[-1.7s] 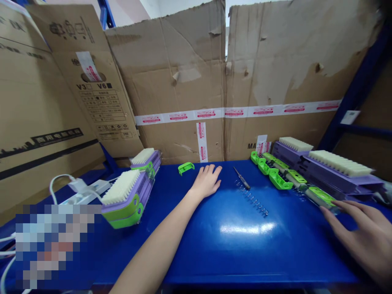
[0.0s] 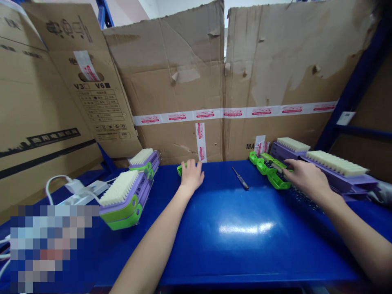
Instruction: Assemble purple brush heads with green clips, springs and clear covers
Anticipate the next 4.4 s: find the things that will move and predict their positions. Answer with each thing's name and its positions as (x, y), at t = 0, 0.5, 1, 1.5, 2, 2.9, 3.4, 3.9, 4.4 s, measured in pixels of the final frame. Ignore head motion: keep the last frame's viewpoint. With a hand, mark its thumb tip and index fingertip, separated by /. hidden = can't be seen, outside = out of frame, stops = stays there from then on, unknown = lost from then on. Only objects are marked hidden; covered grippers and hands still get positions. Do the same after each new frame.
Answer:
green plastic clip: (181, 169) (196, 167) (226, 186) (255, 206) (296, 204) (295, 201) stops
left hand: (202, 172)/(199, 164) (197, 172)/(194, 168) (223, 184)/(221, 173) (245, 203)/(247, 201) (244, 206)/(248, 202) (229, 189)/(229, 186) (205, 177)/(203, 175) (201, 173)/(198, 170) (190, 173)/(194, 165)
right hand: (283, 166)/(284, 163) (270, 169)/(270, 165) (246, 207)/(244, 195) (258, 210)/(253, 205) (296, 208)/(297, 212) (265, 183)/(268, 182) (217, 176)/(218, 176) (235, 172)/(236, 171) (243, 173)/(240, 171)

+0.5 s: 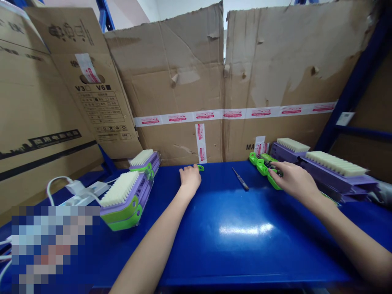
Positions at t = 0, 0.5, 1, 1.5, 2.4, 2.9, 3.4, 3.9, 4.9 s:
green plastic clip: (196, 168) (226, 187) (255, 206) (296, 205) (295, 201) stops
small dark screwdriver: (241, 180) (241, 180) (241, 180) (241, 180) (241, 180) (241, 180) hidden hidden (256, 183)
left hand: (197, 173)/(195, 169) (223, 185)/(221, 174) (245, 204)/(247, 202) (244, 207)/(248, 202) (229, 190)/(229, 187) (205, 178)/(203, 176) (201, 174)/(199, 171) (190, 174)/(194, 166) (194, 175)/(195, 172)
right hand: (270, 170)/(270, 166) (246, 208)/(244, 196) (258, 211)/(253, 206) (296, 209)/(298, 213) (265, 184)/(268, 183) (217, 177)/(218, 177) (235, 173)/(236, 172) (243, 174)/(240, 171) (230, 173)/(230, 172)

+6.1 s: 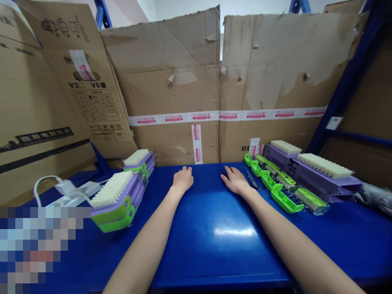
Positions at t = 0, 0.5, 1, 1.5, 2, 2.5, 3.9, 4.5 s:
purple brush head with white bristles: (139, 161) (139, 161) (139, 161) (145, 159) (145, 157) (175, 156) (210, 172) (209, 172)
green plastic clip: (137, 169) (137, 169) hidden hidden hidden hidden (199, 177) (198, 178)
left hand: (189, 175)/(190, 172) (185, 162)/(181, 158) (150, 151)/(135, 148) (151, 159)/(135, 152) (154, 158)/(136, 151) (185, 159)/(171, 148) (209, 180)/(199, 166) (207, 182)/(196, 162)
right hand: (222, 175)/(225, 167) (222, 175)/(225, 169) (222, 176)/(225, 170) (222, 176)/(225, 170) (222, 176)/(224, 170) (222, 176)/(224, 170) (216, 181)/(221, 163) (217, 181)/(222, 162)

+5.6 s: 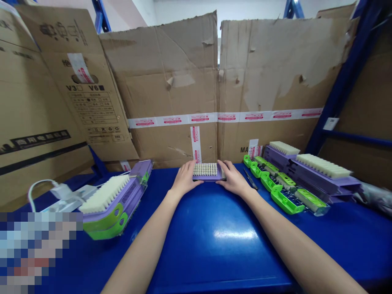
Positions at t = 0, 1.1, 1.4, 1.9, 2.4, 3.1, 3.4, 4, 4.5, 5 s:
purple brush head with white bristles: (206, 171) (212, 171) (212, 170) (215, 162) (217, 161) (211, 170) stops
green plastic clip: hidden (197, 174) (195, 171) (185, 168) (184, 174) (182, 173) (182, 173) (183, 173) (185, 173) (179, 172)
left hand: (202, 182)/(198, 161) (199, 180)/(203, 167) (199, 177)/(197, 163) (194, 171)/(184, 155) (189, 173)/(181, 166) (186, 172)/(180, 169) (187, 173)/(180, 169) (187, 173)/(180, 168) (186, 174)/(183, 170) (177, 180)/(182, 170)
right hand: (218, 182)/(217, 161) (226, 175)/(221, 157) (223, 175)/(222, 155) (220, 173)/(228, 153) (220, 173)/(230, 155) (218, 178)/(224, 161) stops

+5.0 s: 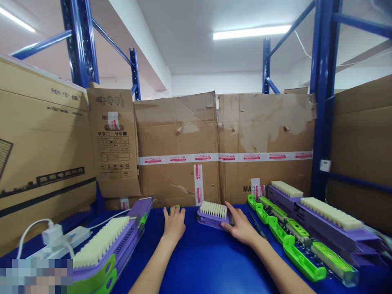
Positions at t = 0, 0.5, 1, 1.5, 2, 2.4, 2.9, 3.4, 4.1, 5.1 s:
purple brush head with white bristles: (214, 215) (214, 215) (215, 215) (217, 212) (217, 211) (217, 211) (219, 211) (219, 209) (217, 205) (217, 205)
small flat green insert: hidden hidden hidden hidden hidden (189, 197) (203, 199) (215, 204) (219, 214) (229, 213)
metal coil spring: hidden hidden hidden (194, 213) hidden hidden hidden hidden hidden (215, 213)
left hand: (178, 223)/(184, 211) (196, 222)/(199, 215) (189, 216)/(193, 214) (183, 211)/(183, 209) (201, 222)/(200, 218) (187, 205)/(185, 203) (200, 209)/(197, 201) (208, 215)/(203, 208) (209, 220)/(207, 212) (209, 215)/(208, 213)
right hand: (224, 224)/(226, 203) (222, 225)/(224, 202) (229, 226)/(225, 203) (230, 223)/(228, 202) (229, 222)/(227, 202) (229, 221)/(228, 202) (230, 215)/(229, 210) (222, 228)/(219, 216) (223, 223)/(218, 210) (229, 208)/(227, 210)

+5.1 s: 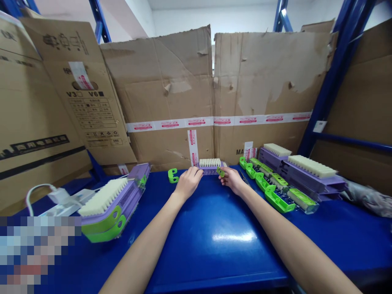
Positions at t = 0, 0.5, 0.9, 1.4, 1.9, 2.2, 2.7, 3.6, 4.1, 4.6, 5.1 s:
small flat green insert: (220, 172) (221, 173) (220, 172) (219, 190) (222, 189) (217, 179) (219, 177) (219, 178) (215, 184) hidden hidden
metal coil spring: (208, 172) (208, 173) (209, 172) (211, 211) hidden hidden hidden hidden (183, 174) (182, 179) (182, 179)
left hand: (202, 175)/(202, 173) (203, 175)/(202, 169) (201, 175)/(201, 169) (204, 179)/(202, 176) (215, 192)/(214, 189) (210, 181)/(210, 176) (212, 174)/(214, 178) (189, 178)/(190, 173) (197, 176)/(195, 174) (215, 189)/(211, 188) (199, 181)/(194, 180)
right hand: (221, 168)/(219, 170) (220, 168)/(219, 169) (220, 167)/(219, 167) (218, 172)/(217, 169) (214, 175)/(212, 177) (213, 174)/(212, 175) (213, 169)/(213, 169) (216, 179)/(217, 175) (213, 176)/(214, 173) (220, 174)/(219, 172) (221, 174)/(222, 163)

